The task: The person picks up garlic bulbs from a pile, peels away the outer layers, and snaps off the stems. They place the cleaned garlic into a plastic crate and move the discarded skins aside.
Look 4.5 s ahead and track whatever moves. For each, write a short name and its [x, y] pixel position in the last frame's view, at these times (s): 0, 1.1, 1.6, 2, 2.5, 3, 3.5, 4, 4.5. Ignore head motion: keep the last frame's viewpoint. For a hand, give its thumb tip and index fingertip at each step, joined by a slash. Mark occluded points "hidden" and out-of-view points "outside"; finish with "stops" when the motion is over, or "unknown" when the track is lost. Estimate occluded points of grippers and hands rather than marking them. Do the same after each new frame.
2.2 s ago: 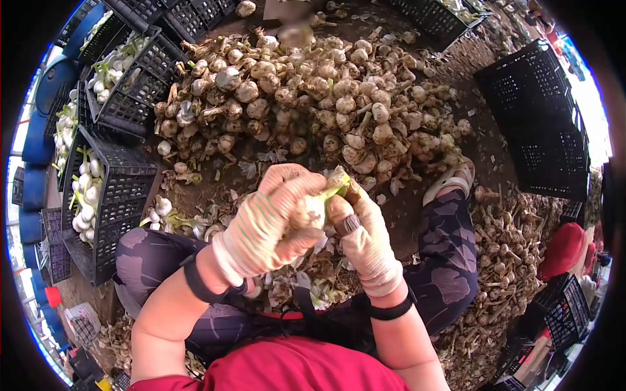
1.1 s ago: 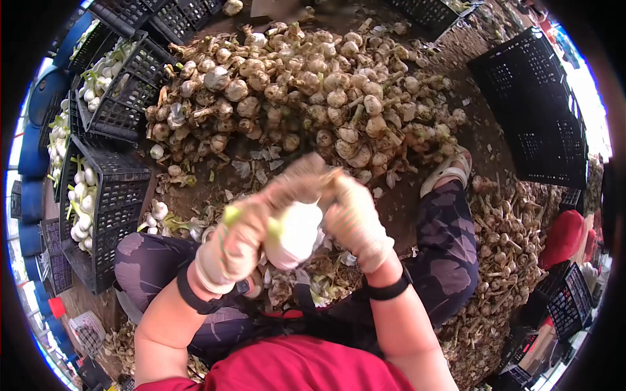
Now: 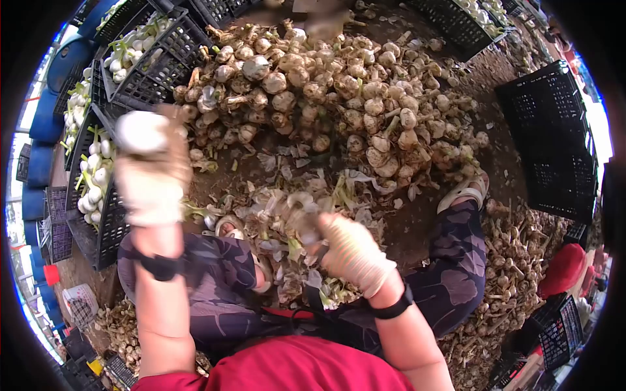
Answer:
garlic bulb: hidden [365, 213] [353, 214] [351, 212] [351, 212] [350, 217] [304, 165] [79, 128] hidden
left hand: [130, 136]/[149, 115] [365, 242]/[387, 187] [363, 252]/[377, 192] [363, 223]/[369, 173] [355, 217]/[347, 182] [349, 214]/[346, 199] [275, 139]/[282, 137] [102, 132]/[112, 124] [394, 180]/[376, 151]
right hand: [320, 243]/[319, 226] [402, 210]/[371, 215] [393, 216]/[363, 217] [394, 203]/[377, 193] [374, 204]/[358, 190] [373, 189]/[361, 178] [377, 204]/[370, 186] [326, 253]/[326, 237] [365, 256]/[370, 242]

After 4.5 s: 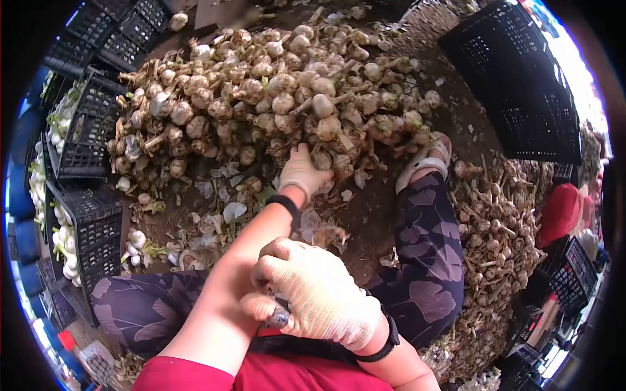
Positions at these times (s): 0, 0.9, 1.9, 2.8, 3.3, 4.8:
garlic bulb: [321, 159] [244, 271] [213, 248] [145, 219] [132, 220] hidden
left hand: [328, 175]/[303, 148] [260, 286]/[232, 248] [194, 229]/[227, 197] [106, 205]/[148, 177] [112, 203]/[128, 185] [285, 265]/[277, 241]
right hand: [259, 295]/[265, 278] [284, 252]/[260, 243] [265, 252]/[246, 236] [336, 201]/[327, 187] [251, 250]/[235, 219] [257, 292]/[262, 259]

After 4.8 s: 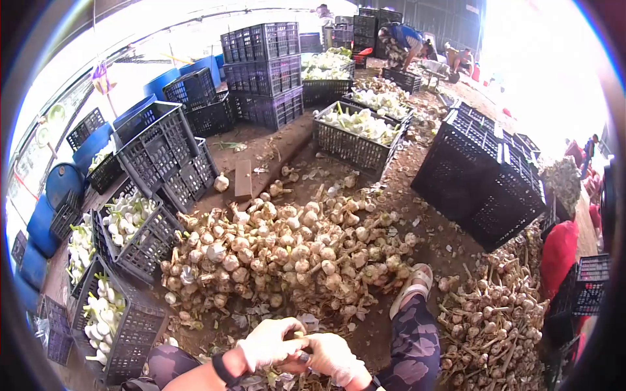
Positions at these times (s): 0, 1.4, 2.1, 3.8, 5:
garlic bulb: [296, 342] [279, 329] [254, 329] hidden hidden
garlic bulb: hidden hidden hidden [229, 263] [296, 334]
left hand: [307, 344]/[303, 335] [279, 337]/[278, 311] [248, 320]/[250, 293] [242, 271]/[232, 248] [282, 359]/[281, 332]
right hand: [289, 362]/[293, 347] [294, 334]/[286, 330] [279, 343]/[284, 322] [284, 319]/[285, 311] [305, 328]/[287, 324]

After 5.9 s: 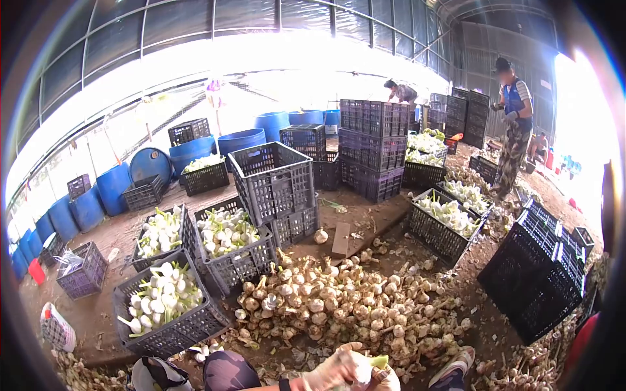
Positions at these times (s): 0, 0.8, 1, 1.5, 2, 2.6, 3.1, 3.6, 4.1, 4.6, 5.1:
garlic bulb: [364, 371] [343, 375] [334, 374] [344, 361] [380, 357] [360, 389] [376, 384] [270, 324] [172, 277] hidden hidden
left hand: [357, 367]/[363, 352] [354, 356]/[362, 353] [346, 352]/[355, 345] [350, 349]/[352, 343] [343, 350]/[353, 346] [359, 374]/[361, 373] [364, 371]/[367, 369] [243, 314]/[253, 313] [166, 267]/[169, 266] [322, 312]/[323, 298] [360, 357]/[364, 340]
right hand: [373, 367]/[364, 363] [377, 372]/[371, 365] [393, 365]/[387, 358] [380, 363]/[376, 360] [412, 350]/[409, 352] [459, 360]/[460, 350] [447, 365]/[446, 357] [351, 387]/[356, 380] outside/[343, 383] [343, 390]/[341, 383] [384, 358]/[370, 367]

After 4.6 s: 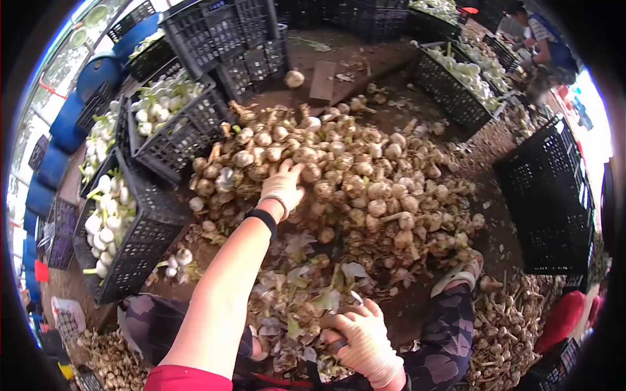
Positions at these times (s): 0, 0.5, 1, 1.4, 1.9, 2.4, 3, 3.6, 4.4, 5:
garlic bulb: hidden [350, 293] [352, 339] [338, 331] [333, 316] [355, 360] [181, 209] hidden hidden hidden
garlic bulb: hidden hidden hidden hidden hidden hidden hidden hidden [355, 345] [336, 323]
left hand: [298, 189]/[297, 167] [354, 309]/[363, 273] [349, 357]/[362, 320] [338, 360]/[355, 325] [334, 302]/[353, 309] [359, 359]/[351, 350] [151, 217]/[159, 214] [330, 204]/[322, 176] [344, 355]/[376, 321] [330, 293]/[369, 296]
right hand: [329, 337]/[326, 325] [395, 307]/[370, 312] [380, 331]/[354, 336] [375, 332]/[359, 322] [372, 325]/[359, 315] [394, 309]/[388, 301] [328, 335]/[327, 317] [334, 343]/[325, 330] [392, 355]/[363, 342] [382, 338]/[370, 327]

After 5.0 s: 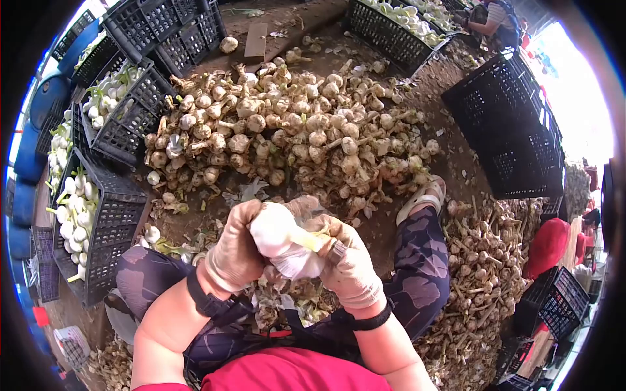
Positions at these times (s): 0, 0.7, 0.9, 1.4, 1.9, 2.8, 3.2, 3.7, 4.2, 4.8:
garlic bulb: [274, 230] [302, 262] [267, 211] [299, 223] [243, 191] [269, 231] [241, 203] [251, 223] hidden hidden
left hand: [259, 196]/[308, 203] [290, 255]/[318, 228] [242, 205]/[268, 174] [272, 226]/[275, 193] [206, 178]/[232, 167] [242, 211]/[263, 211] [210, 196]/[237, 192] [224, 215]/[242, 205] [167, 134]/[173, 132] [261, 146]/[255, 126]
right hand: [324, 238]/[309, 228] [357, 203]/[349, 186] [306, 231]/[310, 191] [319, 207]/[322, 204] [345, 263]/[324, 244] [294, 242]/[279, 247] [263, 242]/[273, 218] [278, 203]/[273, 213] [287, 275]/[271, 262] [302, 247]/[300, 225]

